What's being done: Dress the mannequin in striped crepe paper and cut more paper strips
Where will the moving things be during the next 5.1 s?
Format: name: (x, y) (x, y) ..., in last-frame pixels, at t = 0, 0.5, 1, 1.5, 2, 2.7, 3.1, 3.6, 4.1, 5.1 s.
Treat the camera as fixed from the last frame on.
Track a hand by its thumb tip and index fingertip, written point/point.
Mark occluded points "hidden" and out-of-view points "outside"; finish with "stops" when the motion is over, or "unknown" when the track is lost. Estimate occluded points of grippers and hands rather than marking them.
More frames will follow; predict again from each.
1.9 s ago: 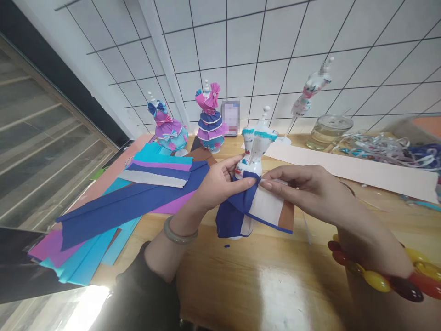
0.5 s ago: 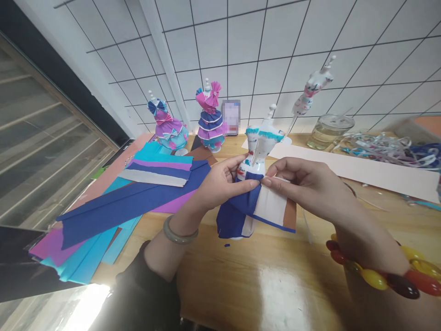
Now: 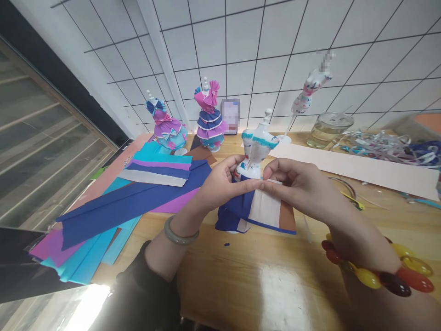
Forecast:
left hand: (265, 184)/(256, 157) (259, 177)/(256, 164) (256, 182)/(259, 162) (256, 189)/(257, 165) (256, 190)/(258, 165) (255, 191)/(259, 163) (256, 192)/(260, 164) (257, 197)/(259, 162) (263, 191)/(263, 166) (256, 190)/(259, 163)
right hand: (257, 188)/(264, 184) (259, 189)/(260, 191) (259, 190)/(260, 193) (260, 187)/(260, 193) (262, 194)/(261, 197) (262, 196)/(262, 198) (262, 193)/(260, 194) (260, 193)/(262, 193) (260, 191)/(268, 186) (262, 195)/(268, 203)

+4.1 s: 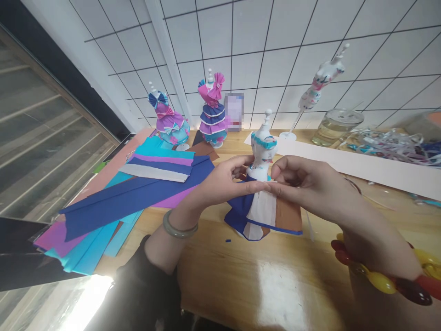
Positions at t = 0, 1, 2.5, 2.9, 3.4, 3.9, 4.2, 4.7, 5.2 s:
left hand: (268, 188)/(268, 163) (261, 187)/(264, 160) (266, 190)/(270, 163) (260, 189)/(269, 166) (257, 188)/(260, 167) (258, 190)/(263, 168) (259, 191)/(264, 169) (261, 186)/(262, 167) (260, 181)/(263, 164)
right hand: (265, 188)/(273, 183) (268, 193)/(273, 201) (264, 189)/(269, 190) (267, 191)/(266, 193) (267, 196)/(258, 195) (265, 191)/(264, 193) (264, 189)/(269, 195) (262, 188)/(265, 193) (262, 185)/(261, 189)

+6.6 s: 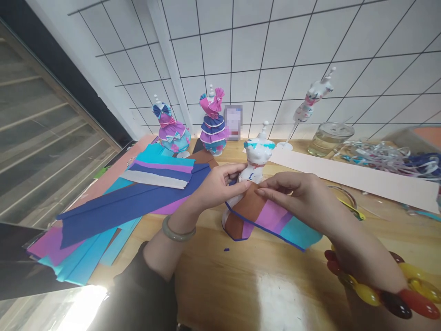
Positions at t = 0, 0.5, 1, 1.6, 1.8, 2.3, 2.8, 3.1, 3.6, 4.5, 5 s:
striped crepe paper skirt piece: (264, 211) (261, 202) (262, 208) stops
left hand: (253, 185)/(258, 171) (254, 185)/(260, 176) (255, 185)/(261, 175) (255, 187)/(260, 172) (253, 187)/(259, 171) (253, 188)/(261, 170) (258, 187)/(262, 183) (258, 186)/(260, 180) (251, 183)/(256, 171) (250, 186)/(252, 183) (249, 186)/(252, 184)
right hand: (260, 192)/(257, 193) (262, 187)/(260, 192) (259, 191)/(256, 193) (257, 192)/(255, 194) (258, 192)/(254, 193) (258, 189)/(258, 191) (258, 186)/(265, 190) (258, 183)/(266, 189) (260, 191)/(258, 192) stops

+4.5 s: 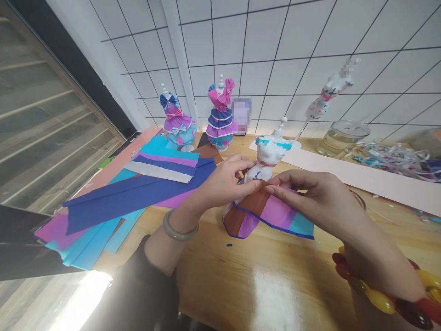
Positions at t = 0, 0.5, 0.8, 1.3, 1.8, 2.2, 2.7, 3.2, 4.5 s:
left hand: (259, 183)/(261, 179) (258, 183)/(261, 181) (259, 184)/(263, 181) (266, 182)/(266, 175) (263, 181)/(264, 172) (265, 182)/(265, 170) (268, 187)/(263, 167) (265, 186)/(263, 166) (269, 192)/(269, 174)

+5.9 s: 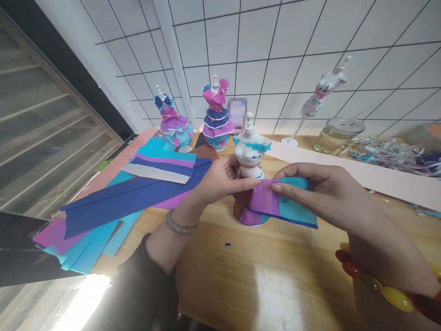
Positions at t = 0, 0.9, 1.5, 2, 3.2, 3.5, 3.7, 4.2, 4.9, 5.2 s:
striped crepe paper skirt piece: (267, 198) (263, 198) (262, 200) (263, 201) (254, 197) stops
left hand: (262, 184)/(258, 164) (260, 189)/(261, 169) (259, 188)/(262, 168) (259, 191)/(262, 170) (253, 188)/(254, 166) stops
right hand: (273, 190)/(273, 186) (266, 192)/(265, 189) (266, 198)/(259, 189) (265, 191)/(266, 189) (264, 195)/(261, 196) (263, 196)/(255, 195) (262, 196)/(254, 196) (262, 194)/(255, 192) (263, 192)/(261, 190) (262, 192)/(259, 193)

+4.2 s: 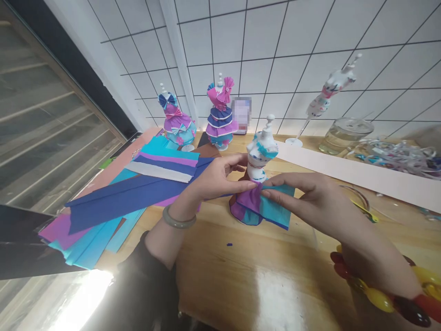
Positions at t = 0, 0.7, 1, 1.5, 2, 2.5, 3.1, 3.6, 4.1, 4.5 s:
striped crepe paper skirt piece: (259, 200) (262, 200) (261, 200) (262, 202) (261, 202) (257, 202) (258, 200) (255, 198) (252, 193) (252, 193)
left hand: (258, 188)/(262, 166) (257, 188)/(262, 167) (257, 188)/(262, 168) (258, 189)/(265, 168) (262, 189)/(265, 171) (261, 186)/(270, 162) (263, 188)/(274, 164) (262, 185)/(266, 161) (256, 181)/(259, 157) (256, 181)/(259, 162)
right hand: (266, 195)/(259, 193) (268, 192)/(265, 191) (267, 193)/(263, 193) (268, 189)/(267, 189) (267, 189)/(268, 190) (269, 192)/(263, 192) (267, 189)/(269, 188) (266, 187)/(268, 186) (268, 189)/(266, 192) (265, 190)/(261, 191)

